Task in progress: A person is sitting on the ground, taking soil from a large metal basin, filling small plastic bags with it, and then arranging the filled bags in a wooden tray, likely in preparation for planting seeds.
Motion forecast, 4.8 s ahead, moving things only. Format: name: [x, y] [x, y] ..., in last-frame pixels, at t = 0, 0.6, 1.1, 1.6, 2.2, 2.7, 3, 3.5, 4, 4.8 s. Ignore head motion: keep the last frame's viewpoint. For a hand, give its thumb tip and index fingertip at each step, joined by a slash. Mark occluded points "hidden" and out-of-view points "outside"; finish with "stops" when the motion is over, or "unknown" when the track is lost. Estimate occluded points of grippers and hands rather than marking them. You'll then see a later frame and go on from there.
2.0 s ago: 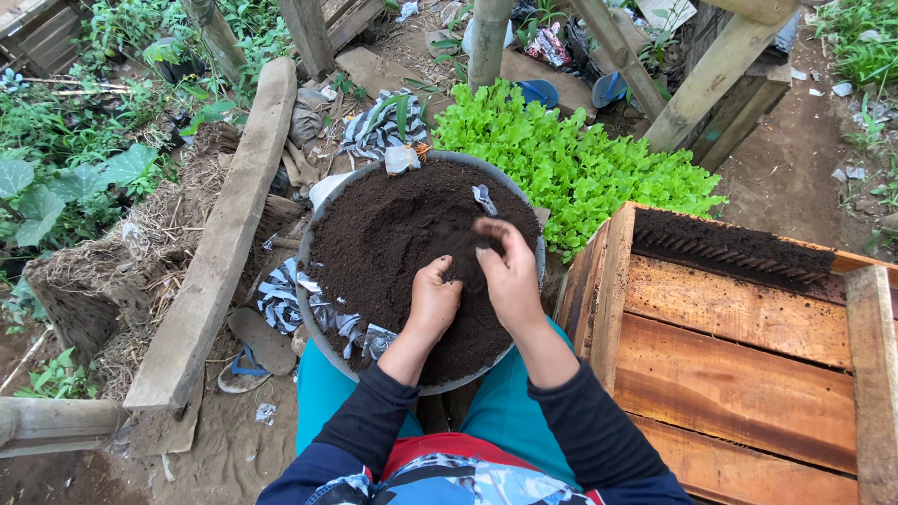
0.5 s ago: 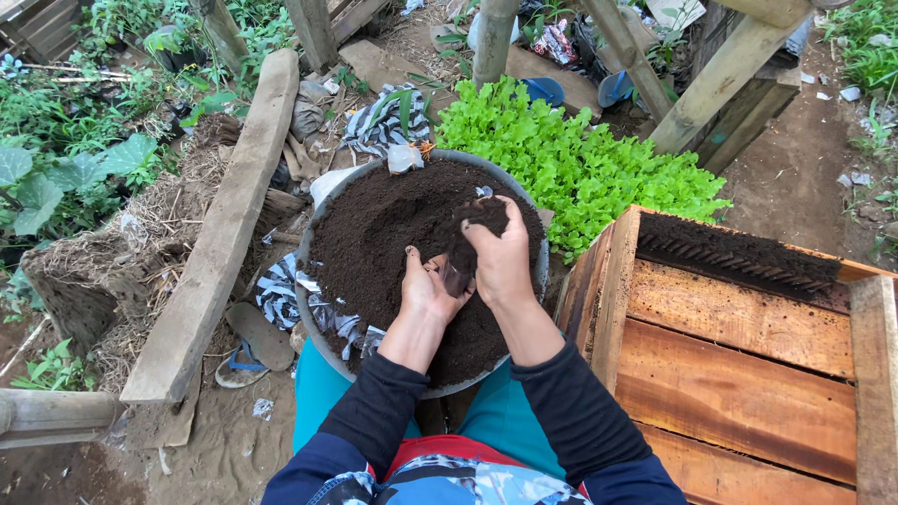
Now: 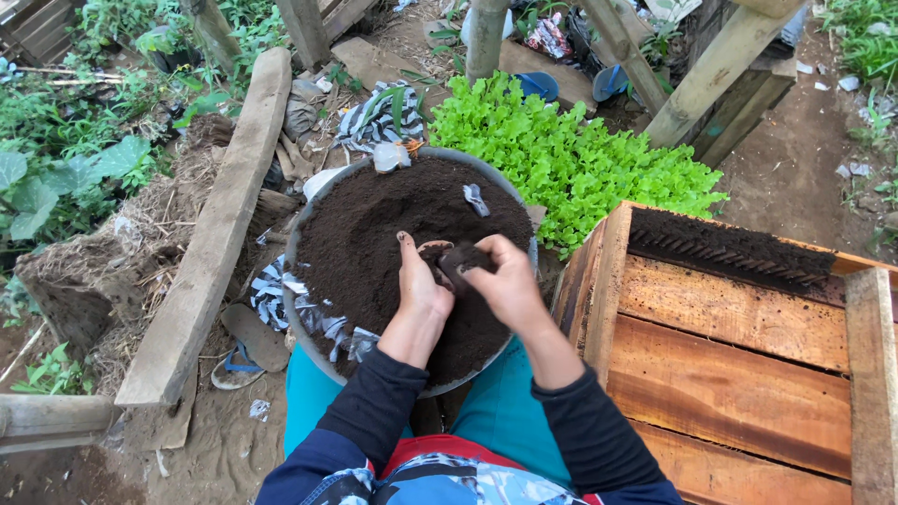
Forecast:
small plastic seedling bag: [460, 264] [855, 283] [827, 281] hidden hidden hidden hidden hidden hidden hidden
small plastic seedling bag: hidden hidden hidden hidden [473, 223] [445, 274] [448, 282] [417, 248] [427, 243] [414, 266]
left hand: [400, 238]/[445, 246] [414, 251]/[416, 257] [407, 253]/[407, 253] [452, 271]/[441, 282] [438, 260]/[442, 252] [450, 273]/[450, 287] [440, 274]/[446, 279] [386, 253]/[390, 246] [379, 254]/[388, 256] [407, 255]/[422, 272]
right hand: [466, 272]/[469, 249] [862, 280]/[881, 285] [835, 271]/[835, 282] [622, 197]/[615, 189] [494, 213]/[490, 212] [452, 285]/[450, 272] [441, 303]/[450, 263] [418, 203]/[416, 203] [444, 243]/[441, 241] [427, 282]/[427, 271]

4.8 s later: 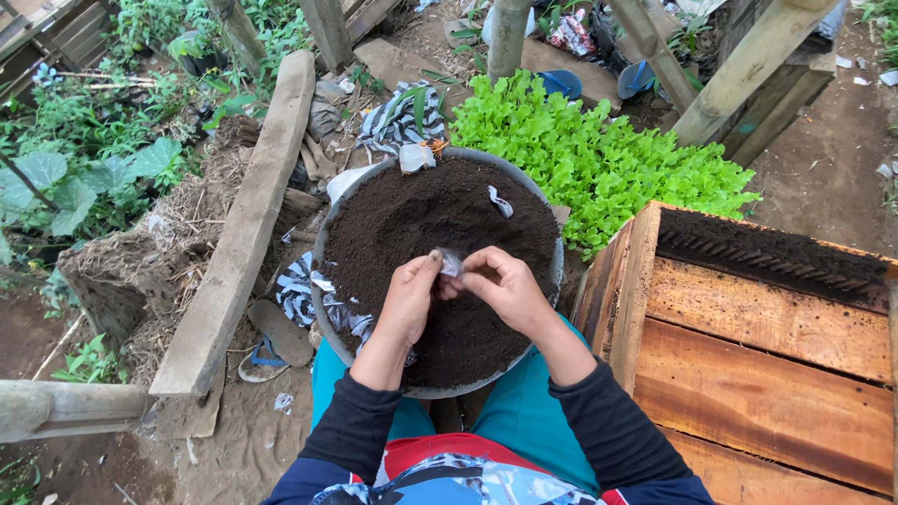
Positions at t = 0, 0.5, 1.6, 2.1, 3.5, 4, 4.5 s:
small plastic seedling bag: [448, 264] [439, 253] [467, 265] [474, 266] [462, 277] [526, 248] outside
left hand: [440, 253]/[455, 270] [429, 251]/[434, 243] [472, 271]/[484, 269] [480, 275]/[491, 278] [420, 251]/[459, 253] [431, 230]/[468, 242] [407, 258]/[410, 259]
right hand: [460, 280]/[460, 269] [455, 231]/[452, 221] [497, 224]/[509, 193] [514, 286]/[492, 281] [465, 228]/[482, 206] [535, 256]/[549, 237] outside

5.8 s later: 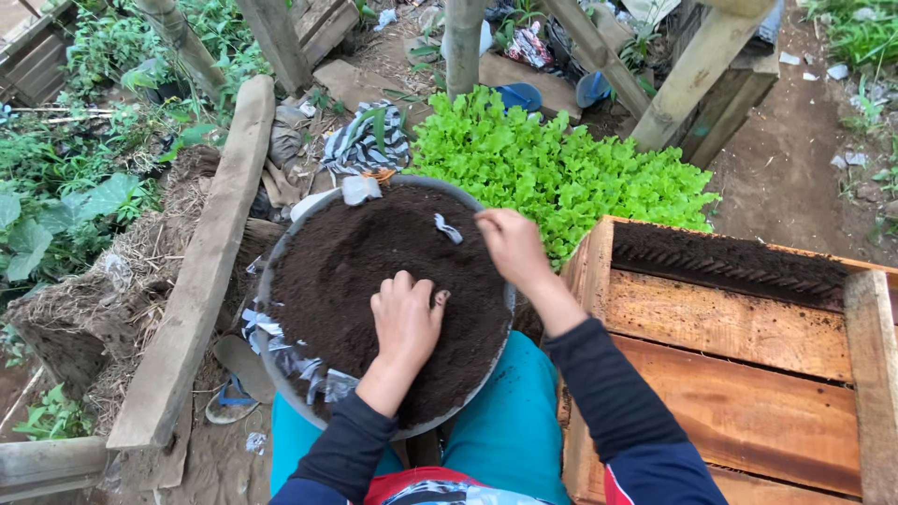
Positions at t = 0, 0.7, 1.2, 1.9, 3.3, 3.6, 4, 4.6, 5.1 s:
small plastic seedling bag: hidden [446, 292] [422, 328] [367, 329] [412, 307] [418, 321] [401, 304] [404, 309] [415, 308]
left hand: [442, 300]/[430, 296] [431, 315]/[432, 295] [416, 316]/[434, 332] [351, 307]/[354, 290] [415, 310]/[433, 303] [407, 310]/[426, 305] [393, 291]/[406, 286] [407, 299]/[415, 297] [415, 319]/[434, 303]
right hand: [480, 222]/[474, 220] [463, 276]/[465, 280] [441, 330]/[436, 325] [422, 320]/[410, 299] [440, 335]/[426, 327] [429, 339]/[424, 331] [443, 298]/[430, 284] [426, 247]/[440, 233] [445, 320]/[425, 317]

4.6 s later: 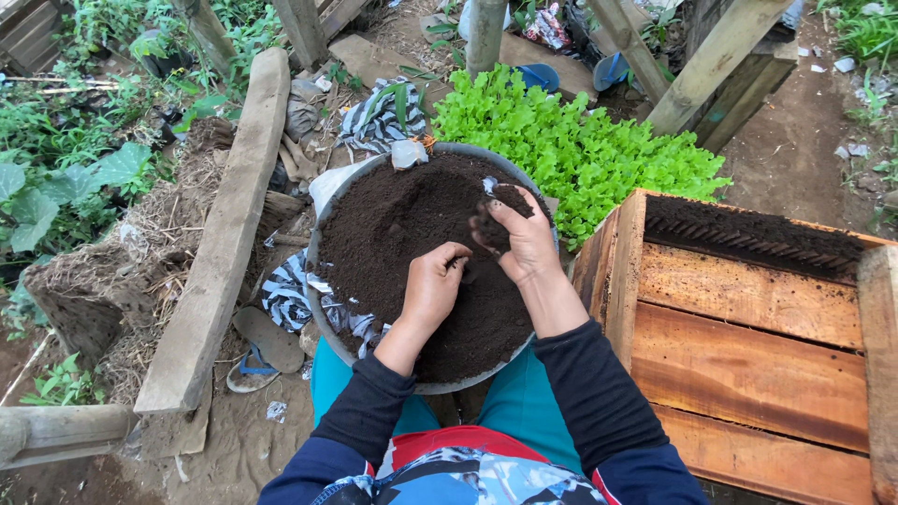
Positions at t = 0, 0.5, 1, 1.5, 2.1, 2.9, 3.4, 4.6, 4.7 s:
small plastic seedling bag: [460, 267] [471, 266] [456, 273] [453, 271] [473, 255] [897, 276] [870, 259] hidden hidden
small plastic seedling bag: hidden hidden hidden hidden hidden hidden hidden [500, 223] [493, 244]
left hand: [463, 257]/[472, 255] [470, 276]/[490, 261] [435, 233]/[452, 250] [413, 237]/[449, 252] [425, 232]/[464, 234] [382, 243]/[388, 243] [448, 234]/[447, 243] [467, 252]/[475, 246] [485, 260]/[483, 256]
right hand: [487, 205]/[501, 192] [505, 275]/[486, 272] [491, 279]/[489, 262] [482, 228]/[491, 208] [469, 263]/[484, 243] outside [849, 248]/outside [520, 221]/[521, 217] [512, 240]/[513, 236]

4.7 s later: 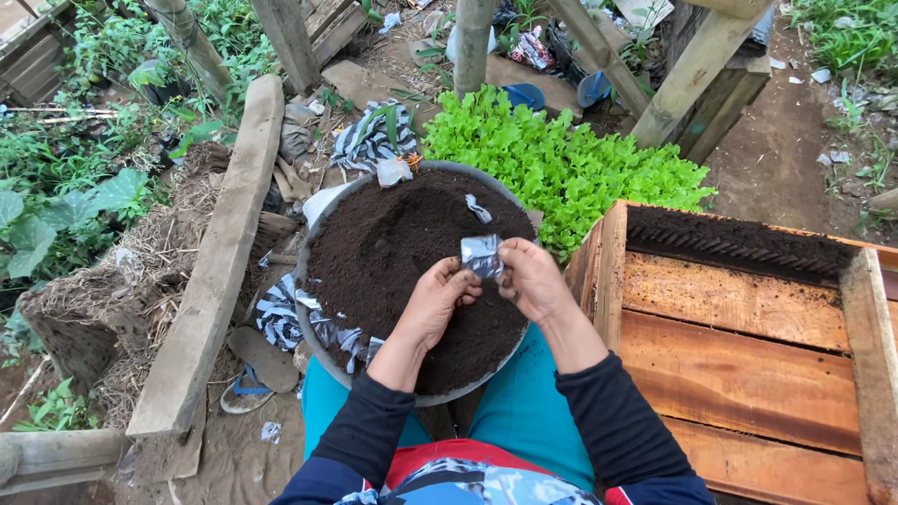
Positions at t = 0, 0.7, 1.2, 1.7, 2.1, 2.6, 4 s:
small plastic seedling bag: [481, 255] [467, 281] [462, 282] [445, 277] [424, 278] [441, 278] [438, 278]
left hand: [474, 272]/[473, 268] [458, 285]/[457, 289] [449, 283]/[453, 277] [435, 270]/[436, 253] [409, 266]/[419, 259] [441, 278]/[448, 270] [420, 238]/[442, 255]
right hand: [499, 251]/[501, 248] [470, 312]/[472, 273] [476, 281]/[473, 274] [469, 276]/[465, 279] [446, 283]/[439, 264] [458, 218]/[471, 200] [467, 262]/[480, 242]

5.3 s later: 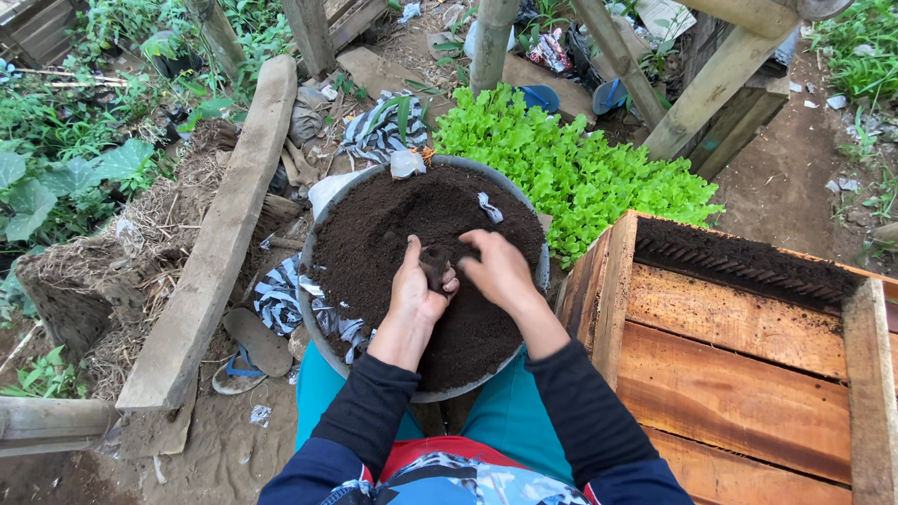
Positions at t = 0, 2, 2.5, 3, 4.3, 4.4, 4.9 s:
small plastic seedling bag: [435, 267] [867, 300] [854, 291] hidden hidden hidden hidden
right hand: [469, 265]/[462, 241] [859, 304]/[876, 301] [833, 310]/[844, 305] [643, 274]/[644, 261] [670, 274]/[685, 265] [670, 273]/[683, 264] [703, 279]/[716, 274]

